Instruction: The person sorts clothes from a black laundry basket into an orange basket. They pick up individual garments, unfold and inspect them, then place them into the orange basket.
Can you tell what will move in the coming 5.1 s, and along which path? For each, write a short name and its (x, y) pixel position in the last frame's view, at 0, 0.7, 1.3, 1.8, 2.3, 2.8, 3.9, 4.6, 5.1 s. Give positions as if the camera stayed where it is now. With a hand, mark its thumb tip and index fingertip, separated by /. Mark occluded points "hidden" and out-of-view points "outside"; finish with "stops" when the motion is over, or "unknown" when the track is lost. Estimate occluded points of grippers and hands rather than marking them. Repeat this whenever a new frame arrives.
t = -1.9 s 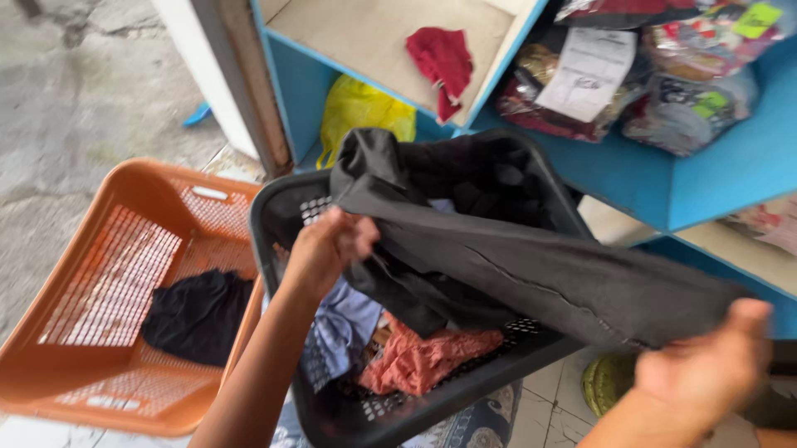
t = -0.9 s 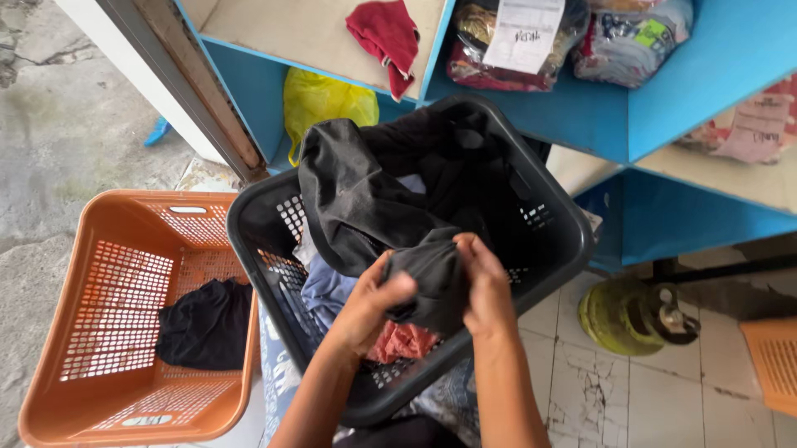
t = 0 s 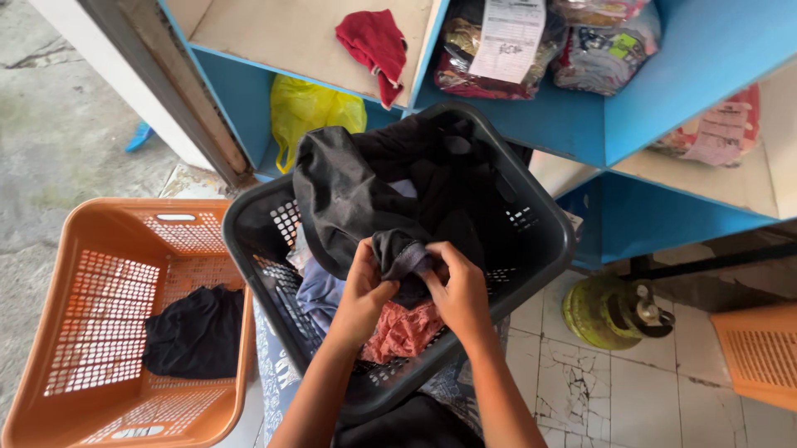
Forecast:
dark grey denim-print leggings: (374, 221) (405, 246) (405, 244) (396, 240) (387, 226) (405, 232) (410, 244) (417, 248) (399, 241)
left hand: (407, 286)/(396, 234) (398, 296)/(398, 255) (395, 304)/(402, 278) (362, 254)/(353, 212) (376, 235)/(368, 221) (393, 268)/(392, 222) (380, 256)/(373, 212) (358, 242)/(378, 228) (358, 228)/(383, 236)
right hand: (419, 267)/(428, 247) (565, 274)/(585, 261) (403, 284)/(411, 252) (462, 191)/(467, 164) (431, 237)/(436, 191) (453, 264)/(447, 231) (467, 244)/(458, 215) (477, 198)/(490, 174) (387, 272)/(389, 248)

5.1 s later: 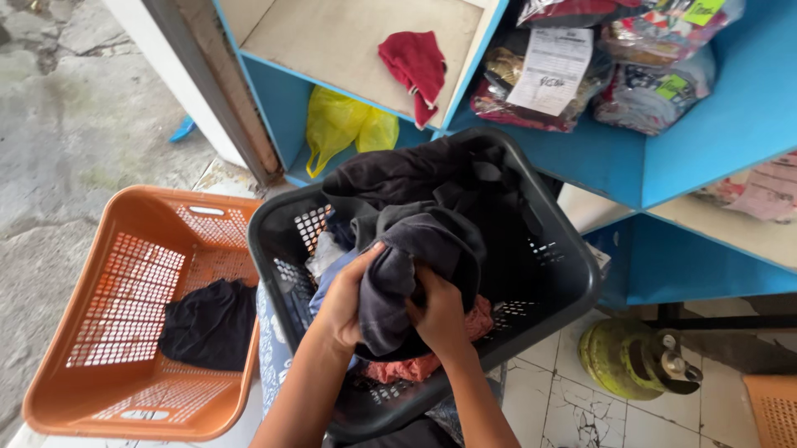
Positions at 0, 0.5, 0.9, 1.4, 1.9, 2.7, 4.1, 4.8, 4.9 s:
dark grey denim-print leggings: (417, 261) (442, 285) (441, 274) (409, 286) (419, 286) (442, 275) (372, 219) (374, 226) (372, 228)
left hand: (378, 244)/(402, 254) (351, 230)/(334, 229) (403, 283)/(397, 258) (356, 247)/(381, 242) (362, 252)/(392, 268) (398, 263)/(380, 256) (363, 248)/(376, 246) (362, 257)/(385, 253) (357, 255)/(376, 246)
right hand: (402, 290)/(406, 266) (527, 254)/(520, 235) (499, 259)/(503, 253) (459, 275)/(466, 256) (410, 299)/(417, 285) (537, 231)/(532, 218) (424, 257)/(416, 247) (431, 254)/(430, 255) (429, 265)/(436, 259)

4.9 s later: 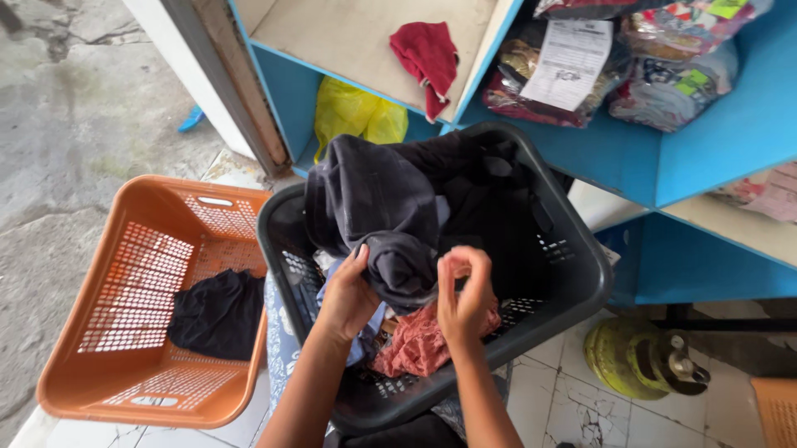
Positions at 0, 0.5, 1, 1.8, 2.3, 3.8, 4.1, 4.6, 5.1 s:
dark grey denim-print leggings: (380, 221) (378, 214) (407, 233) (370, 218) (375, 222) (480, 201) (434, 219) (428, 242) (454, 254)
left hand: (365, 248)/(384, 240) (360, 247)/(384, 243) (308, 208)/(332, 220) (388, 247)/(408, 241) (445, 310)/(427, 252) (315, 163)/(314, 140) (402, 220)/(400, 159) (272, 165)/(289, 136) (392, 261)/(379, 220)
right hand: (437, 260)/(444, 255) (405, 277)/(409, 268) (537, 259)/(530, 253) (443, 264)/(441, 246) (464, 269)/(460, 272) (679, 240)/(681, 225) (528, 253)/(547, 222) (581, 247)/(570, 214) (529, 230)/(517, 206)

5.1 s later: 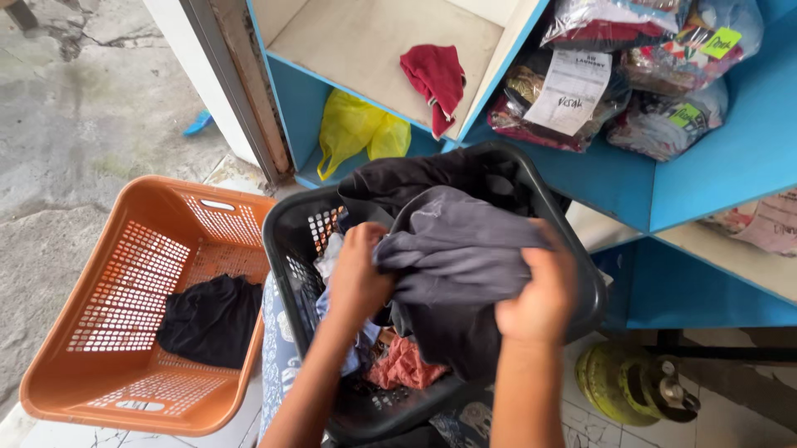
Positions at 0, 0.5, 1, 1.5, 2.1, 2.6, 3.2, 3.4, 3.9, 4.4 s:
dark grey denim-print leggings: (455, 268) (419, 255) (431, 263) (420, 231) (413, 223) (403, 232) (406, 236) (399, 237) (404, 247) (389, 243)
left hand: (392, 272)/(381, 231) (387, 266)/(390, 233) (423, 311)/(405, 238) (334, 195)/(304, 159) (475, 283)/(444, 241) (434, 245)/(429, 258) (409, 249)/(405, 236) (427, 268)/(410, 243) (421, 286)/(428, 278) (405, 259)/(416, 240)
right hand: (529, 246)/(518, 223) (439, 285)/(436, 282) (427, 278)/(425, 272) (652, 236)/(665, 220) (520, 236)/(511, 249) (466, 259)/(479, 248) (475, 265)/(465, 251) (453, 261)/(448, 255) (487, 256)/(478, 251) (475, 283)/(476, 272)

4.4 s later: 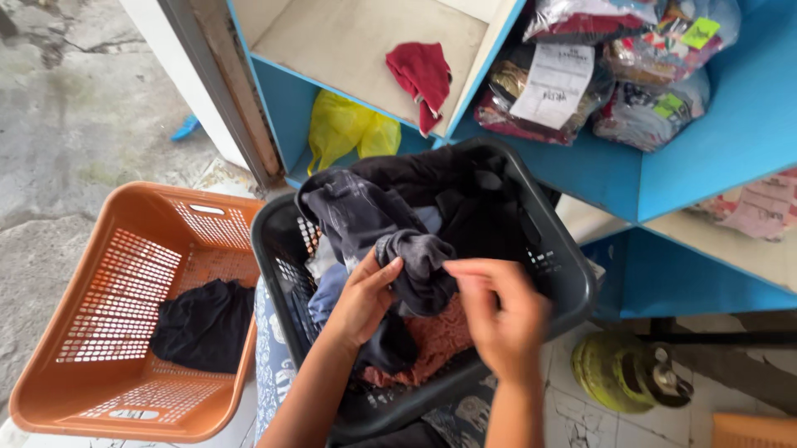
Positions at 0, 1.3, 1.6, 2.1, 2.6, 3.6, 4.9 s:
dark grey denim-print leggings: (380, 243) (428, 241) (380, 241) (384, 243) (377, 245) (381, 248) (420, 170)
left hand: (396, 257)/(407, 238) (416, 229)/(415, 217) (444, 262)/(443, 262) (379, 238)/(403, 239) (398, 262)/(421, 266) (395, 279)/(405, 265) (330, 150)/(325, 128)
right hand: (466, 279)/(466, 268) (567, 272)/(564, 271) (474, 266)/(482, 254) (481, 263)/(473, 256) (455, 257)/(453, 259) (475, 274)/(474, 291) (619, 194)/(602, 178)

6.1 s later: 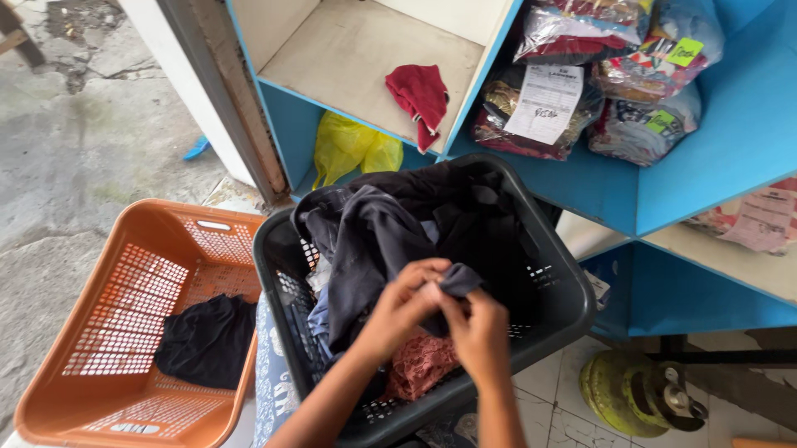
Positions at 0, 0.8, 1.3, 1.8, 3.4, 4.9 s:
dark grey denim-print leggings: (380, 255) (386, 256) (389, 282) (391, 293) (465, 31) (410, 284)
left hand: (444, 302)/(444, 286) (331, 274)/(328, 259) (348, 280)/(313, 238) (358, 275)/(360, 268) (311, 61)/(287, 37) (451, 403)/(462, 390)
right hand: (436, 293)/(444, 284) (484, 243)/(512, 212) (428, 331)/(432, 312) (418, 297)/(420, 258) (647, 123)/(665, 101) (537, 140)/(543, 156)

